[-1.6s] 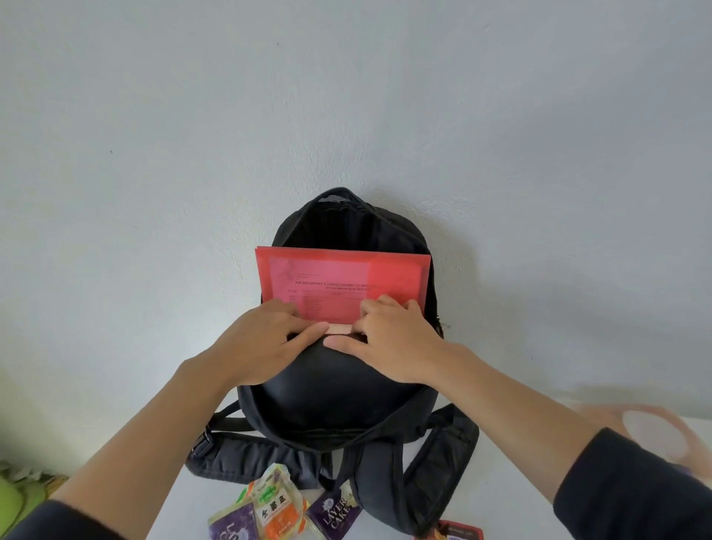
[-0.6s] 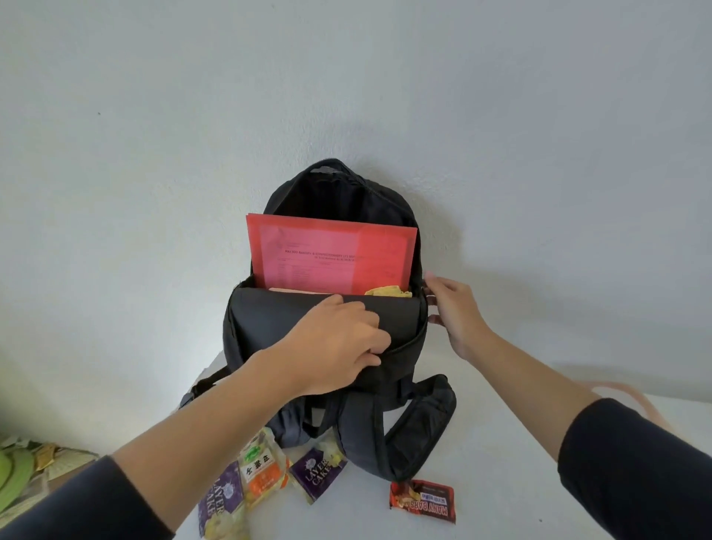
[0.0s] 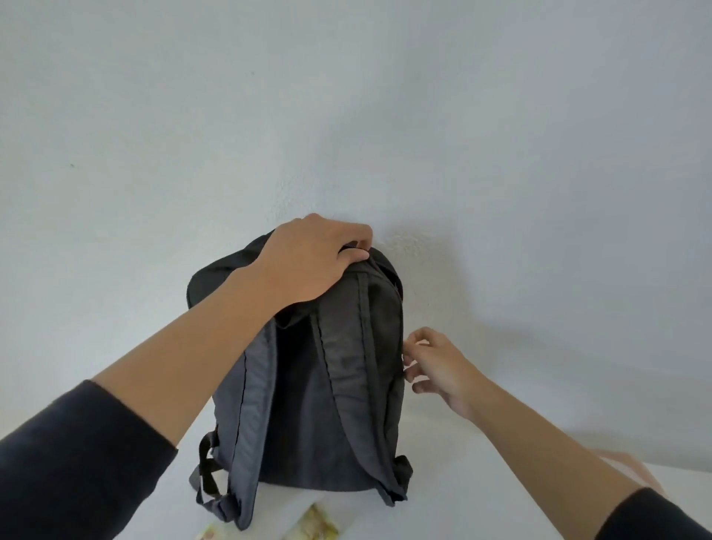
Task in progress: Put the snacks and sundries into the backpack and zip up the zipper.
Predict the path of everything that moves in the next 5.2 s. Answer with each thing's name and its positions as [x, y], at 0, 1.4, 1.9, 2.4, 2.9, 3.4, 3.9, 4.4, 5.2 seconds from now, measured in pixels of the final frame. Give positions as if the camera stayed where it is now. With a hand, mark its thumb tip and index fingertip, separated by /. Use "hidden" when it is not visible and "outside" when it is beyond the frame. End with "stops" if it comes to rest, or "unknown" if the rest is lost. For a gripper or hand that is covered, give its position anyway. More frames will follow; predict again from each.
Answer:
black backpack: [306, 367] [312, 367] [305, 367] [311, 374] [315, 360] [350, 412] [435, 450] [470, 428] [426, 398]
left hand: [363, 242]/[361, 252] [393, 225]/[371, 248] [254, 212]/[245, 245] [219, 301]/[222, 323] [254, 272]/[277, 282] [330, 303]/[372, 319] [383, 293]/[371, 328] [400, 320]/[375, 353] [439, 373]/[422, 319]
right hand: [398, 347]/[402, 353] [387, 264]/[381, 264] [348, 240]/[342, 227] [321, 254]/[329, 259] [255, 414]/[265, 339] [322, 330]/[386, 302] [533, 380]/[519, 392] [578, 341]/[557, 341] [470, 346]/[486, 319]

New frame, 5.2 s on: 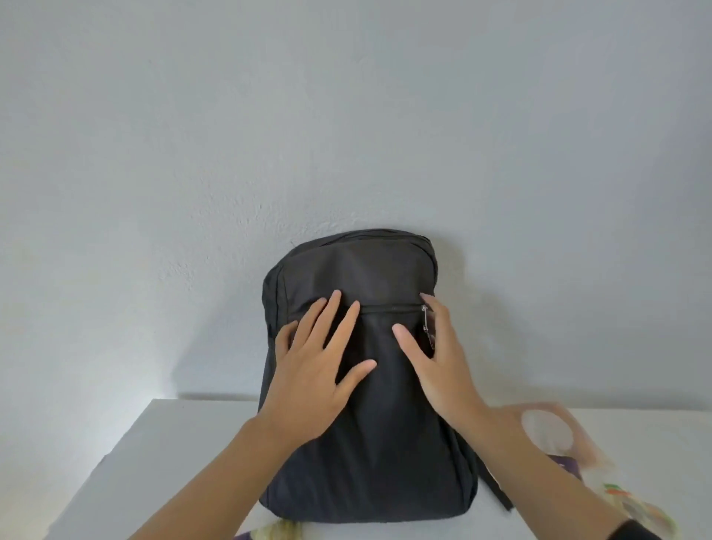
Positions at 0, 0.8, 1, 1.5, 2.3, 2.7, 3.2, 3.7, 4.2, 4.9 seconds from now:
purple layer cake packet: [273, 532] [273, 532] [273, 532] [273, 532] [273, 532] outside [323, 376] [347, 289] hidden hidden
left hand: [369, 353]/[353, 303] [429, 310]/[425, 312] [428, 300]/[417, 326] [284, 305]/[270, 332] outside outside [282, 364]/[290, 369] [354, 335]/[348, 327] [321, 330]/[317, 344] [318, 371]/[323, 335]
right hand: [399, 324]/[415, 297] [433, 308]/[446, 331] [436, 292]/[448, 302] [450, 305]/[462, 321] [330, 531]/[322, 531] outside [361, 376]/[357, 373] [386, 293]/[377, 296] [380, 372]/[393, 377] [414, 461]/[415, 473]

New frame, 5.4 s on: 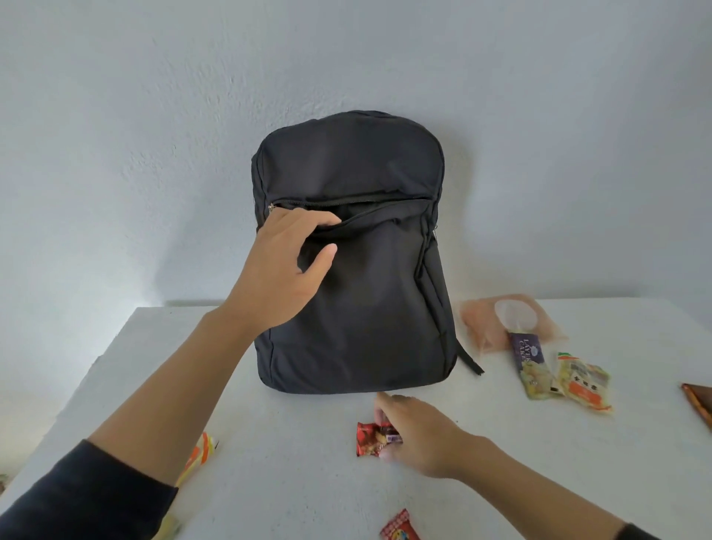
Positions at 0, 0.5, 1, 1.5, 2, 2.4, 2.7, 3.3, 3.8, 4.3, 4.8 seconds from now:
purple layer cake packet: [166, 527] [166, 527] [166, 527] [166, 527] [125, 514] [163, 469] [215, 444] [305, 116] [348, 193] hidden hidden
orange and white snack packet: [198, 454] [198, 454] [198, 454] [198, 454] [154, 458] [196, 459] [251, 442] [386, 108] [376, 175] [372, 203] hidden
red chocolate wafer packet: [379, 440] [378, 181] hidden hidden hidden hidden hidden hidden hidden hidden hidden
left hand: [331, 246]/[336, 222] [324, 240]/[335, 222] [326, 209]/[332, 208] [207, 329]/[219, 319] [135, 503]/[104, 464] [173, 460]/[175, 443] [224, 434]/[228, 413] [310, 118]/[299, 113] [329, 198]/[340, 205] [361, 238]/[352, 231] [356, 222]/[354, 216]
right hand: [379, 447]/[381, 427] [389, 196]/[377, 174] [375, 205]/[358, 226] [297, 311]/[295, 320] [171, 448]/[191, 412] [205, 438]/[204, 441] [246, 437]/[235, 420] [403, 142]/[393, 113] [400, 190]/[386, 194] [390, 205]/[377, 228] [423, 236]/[411, 215]

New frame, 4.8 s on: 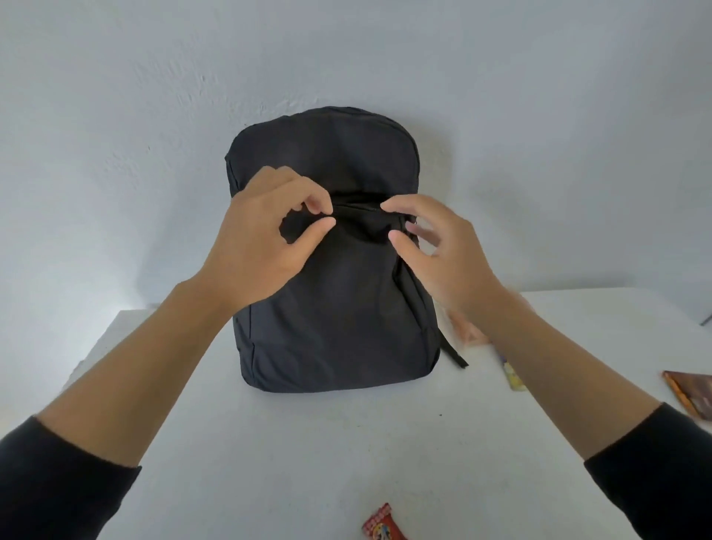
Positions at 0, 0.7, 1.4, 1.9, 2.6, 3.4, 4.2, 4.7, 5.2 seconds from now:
black backpack: [330, 254] [330, 254] [330, 254] [334, 260] [320, 260] [320, 260] [320, 260] [324, 273] [320, 276]
purple layer cake packet: [514, 376] [514, 376] [514, 376] [514, 376] [514, 376] [526, 357] [384, 147] [327, 178] hidden
orange and white snack packet: [558, 373] [558, 373] [558, 373] hidden hidden [563, 379] [459, 210] [371, 169] hidden
small red candy packet: [383, 524] outside [351, 243] [342, 198] hidden hidden hidden hidden hidden
left hand: [328, 221]/[325, 214] [391, 535]/[403, 509] [349, 249]/[352, 232] [339, 195]/[348, 193] [471, 271]/[479, 272] [534, 370]/[524, 362] [357, 178]/[345, 160] [306, 190]/[315, 190] [334, 209]/[325, 229]
right hand: [397, 233]/[384, 212] outside/[415, 508] [416, 302]/[416, 301] [375, 212]/[375, 213] [509, 297]/[505, 295] [550, 375]/[562, 366] [458, 208]/[460, 201] [379, 172]/[369, 154] [361, 201]/[363, 222]

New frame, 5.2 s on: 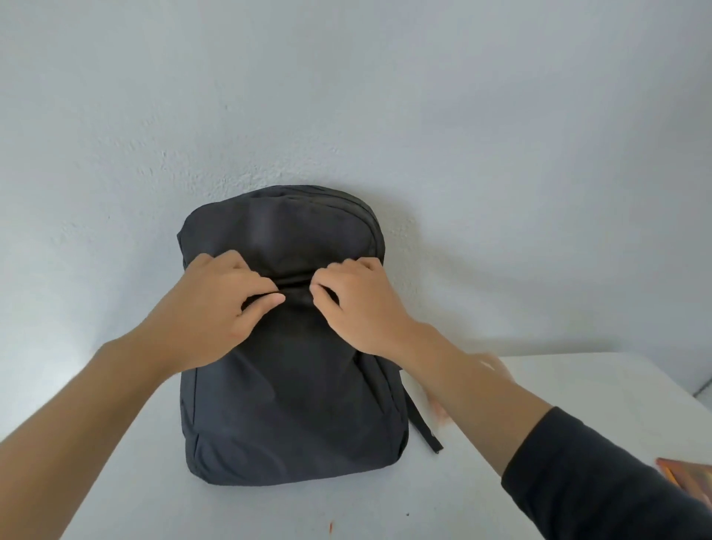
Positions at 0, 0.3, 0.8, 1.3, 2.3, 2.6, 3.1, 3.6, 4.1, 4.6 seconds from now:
brown Siip snack bag: [688, 478] [688, 478] [688, 478] [688, 478] [635, 435] [511, 330] [328, 252] [303, 295] [340, 285] [340, 285]
left hand: [280, 293]/[276, 308] [283, 299]/[268, 317] [321, 288]/[326, 288] [503, 398]/[505, 403] [594, 415]/[595, 401] [427, 314]/[438, 295] [273, 306]/[278, 315] [273, 308]/[276, 317] [320, 300]/[323, 290] [447, 368]/[448, 356]
right hand: [315, 279]/[319, 300] [301, 320]/[345, 327] [364, 305]/[349, 287] [565, 381]/[563, 388] [635, 426]/[632, 428] [523, 325]/[512, 327] [340, 247]/[352, 237] [311, 296]/[293, 307] [374, 285]/[357, 279] [499, 376]/[498, 371]

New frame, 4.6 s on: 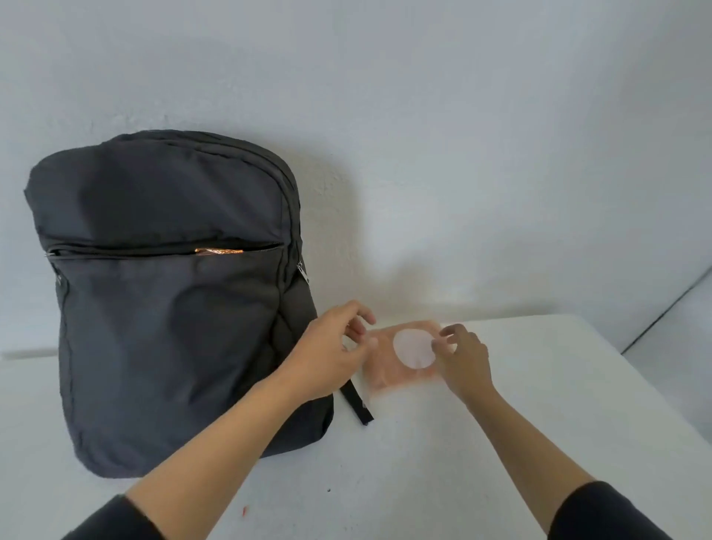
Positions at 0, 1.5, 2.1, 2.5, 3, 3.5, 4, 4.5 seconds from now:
black backpack: [178, 301] [178, 301] [153, 329] [162, 327] [162, 322] [168, 321] [174, 325] [180, 325]
peach plastic pouch with round white label: [404, 354] [275, 198] [198, 220] [168, 249] [135, 254] [184, 257] hidden hidden
left hand: [373, 340]/[375, 327] [159, 161]/[172, 172] [155, 285]/[158, 283] [237, 288]/[239, 291] [217, 265]/[219, 269] [129, 303]/[133, 242] [132, 293]/[145, 300] [189, 275]/[176, 292]
right hand: [438, 344]/[438, 339] [273, 176]/[294, 163] [162, 184]/[192, 173] [127, 214]/[149, 156] [183, 217]/[246, 262] [194, 265]/[224, 259] [194, 294]/[221, 286] [211, 265]/[243, 281]

